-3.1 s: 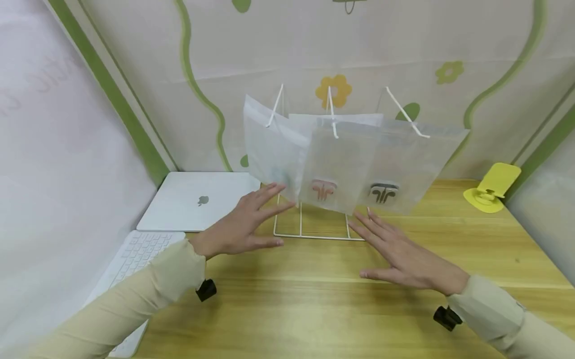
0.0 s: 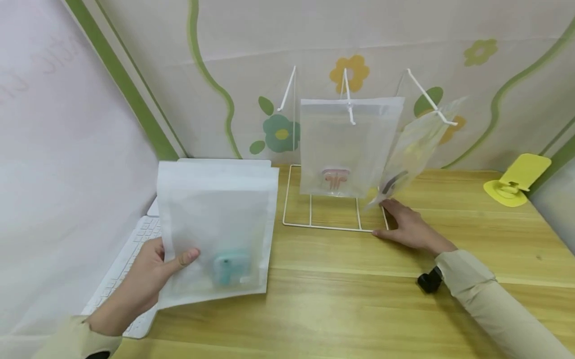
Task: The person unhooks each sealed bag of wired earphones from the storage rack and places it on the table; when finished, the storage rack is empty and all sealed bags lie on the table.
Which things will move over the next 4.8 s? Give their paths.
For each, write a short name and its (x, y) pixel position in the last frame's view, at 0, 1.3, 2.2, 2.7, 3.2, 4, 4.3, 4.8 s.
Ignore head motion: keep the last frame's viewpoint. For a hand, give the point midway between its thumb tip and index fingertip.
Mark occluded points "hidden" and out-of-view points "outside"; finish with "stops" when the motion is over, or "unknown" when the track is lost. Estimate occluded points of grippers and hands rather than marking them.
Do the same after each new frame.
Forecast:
sealed bag with teal earphones: (217, 232) (228, 286) stops
sealed bag with black earphones: (413, 152) (413, 152) (413, 152) (413, 152) (419, 148) (433, 169) (455, 174) (428, 198)
left hand: (199, 247) (203, 276) (294, 227) (386, 208) (412, 177) (415, 179) (429, 186) (395, 211)

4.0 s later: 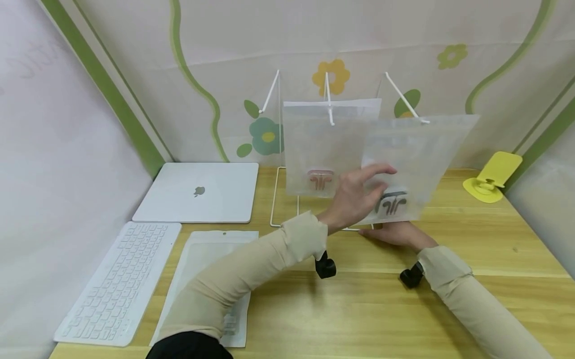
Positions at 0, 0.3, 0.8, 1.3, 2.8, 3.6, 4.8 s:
sealed bag with black earphones: (410, 168) (428, 172) (402, 195) (328, 242) (302, 297) stops
left hand: (394, 178) (405, 184) (373, 208) (313, 249) (284, 290) (283, 257) (283, 212)

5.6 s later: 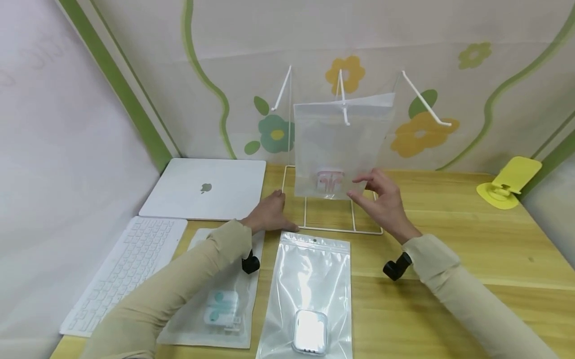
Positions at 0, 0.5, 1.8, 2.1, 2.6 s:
sealed bag with pink earphones: (339, 152) (334, 157) (354, 182) (388, 192) (420, 218)
right hand: (354, 189) (344, 190) (372, 221) (399, 236) (434, 259)

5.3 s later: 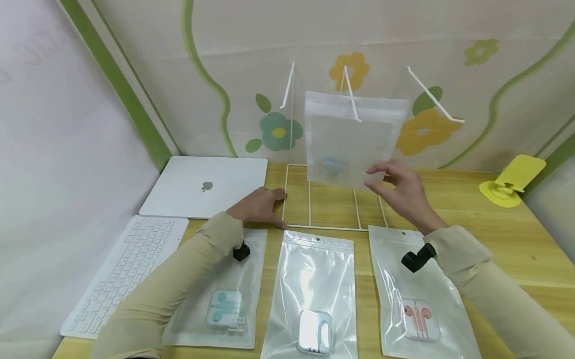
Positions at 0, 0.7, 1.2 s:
sealed bag with blue earphones: (352, 141) (355, 150) (364, 166)
right hand: (369, 178) (373, 179) (384, 200)

